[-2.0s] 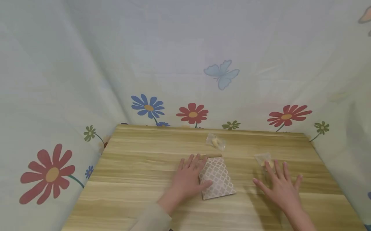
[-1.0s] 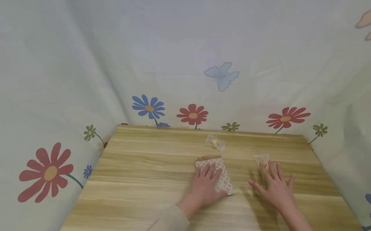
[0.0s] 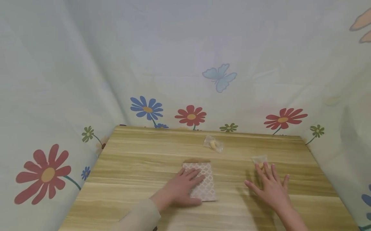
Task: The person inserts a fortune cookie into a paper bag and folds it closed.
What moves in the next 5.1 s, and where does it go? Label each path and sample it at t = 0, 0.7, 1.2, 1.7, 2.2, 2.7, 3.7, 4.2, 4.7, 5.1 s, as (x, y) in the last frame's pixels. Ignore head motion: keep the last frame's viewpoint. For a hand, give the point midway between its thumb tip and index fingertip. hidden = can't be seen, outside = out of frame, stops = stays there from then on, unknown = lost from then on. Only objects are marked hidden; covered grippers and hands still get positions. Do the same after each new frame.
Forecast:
patterned paper bag: (199, 181) (191, 179) (191, 179) (193, 179) (188, 178) (187, 177) (186, 179) (186, 179) (187, 178) (190, 177)
left hand: (200, 186) (190, 174) (194, 171) (196, 177) (189, 182) (189, 173) (189, 177) (188, 177) (189, 175) (191, 174)

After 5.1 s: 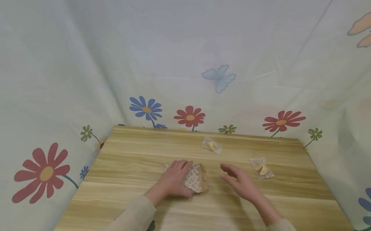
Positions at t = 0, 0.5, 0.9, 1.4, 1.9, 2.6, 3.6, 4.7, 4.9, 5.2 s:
right hand: (216, 168) (203, 171) (202, 173) (199, 175) (197, 177) (197, 178) (198, 173) (203, 164) (210, 157) (215, 148)

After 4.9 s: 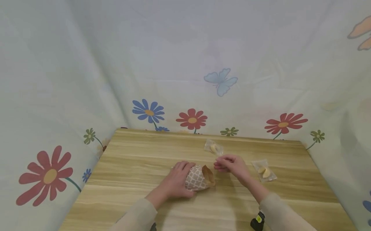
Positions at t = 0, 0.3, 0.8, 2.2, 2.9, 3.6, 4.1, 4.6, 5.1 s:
wrapped fortune cookie: (213, 148) (213, 148) (213, 148) (214, 152) (218, 155) (216, 155) (212, 163) (213, 166) (212, 167)
right hand: (212, 159) (218, 150) (217, 142) (208, 149) (212, 151) (210, 152) (208, 160) (209, 164) (208, 165)

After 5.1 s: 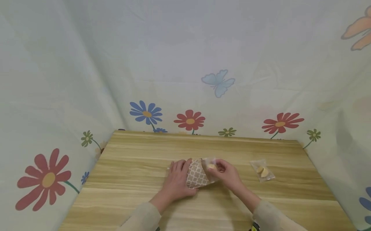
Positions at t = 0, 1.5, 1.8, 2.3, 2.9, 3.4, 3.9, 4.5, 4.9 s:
right hand: (206, 165) (209, 160) (209, 161) (209, 162) (217, 162) (248, 157) (262, 160) (262, 165) (258, 168)

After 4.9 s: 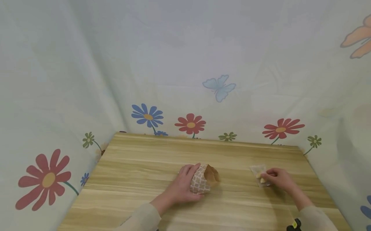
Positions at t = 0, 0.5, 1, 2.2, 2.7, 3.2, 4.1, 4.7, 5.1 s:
wrapped fortune cookie: (261, 176) (256, 176) (243, 168) (216, 173) (215, 173) (212, 172) hidden hidden hidden
left hand: (197, 178) (198, 177) (197, 176) (197, 175) (197, 175) (197, 175) (201, 174) (202, 174) (200, 171)
right hand: (258, 172) (252, 175) (238, 167) (213, 174) (212, 174) (209, 172) (208, 173) (213, 166) (212, 164)

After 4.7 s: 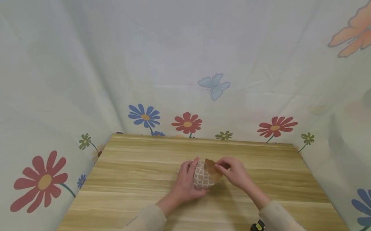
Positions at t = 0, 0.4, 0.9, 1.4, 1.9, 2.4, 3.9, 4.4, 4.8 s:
patterned paper bag: (201, 176) (200, 179) (205, 190) (204, 192) (202, 192) (201, 187) (200, 186) (201, 185) (201, 189)
left hand: (199, 172) (197, 169) (197, 175) (198, 176) (192, 175) (192, 172) (191, 169) (194, 171) (194, 170)
right hand: (210, 164) (208, 163) (208, 166) (202, 166) (206, 160) (212, 169) (208, 170) (206, 170) (203, 170)

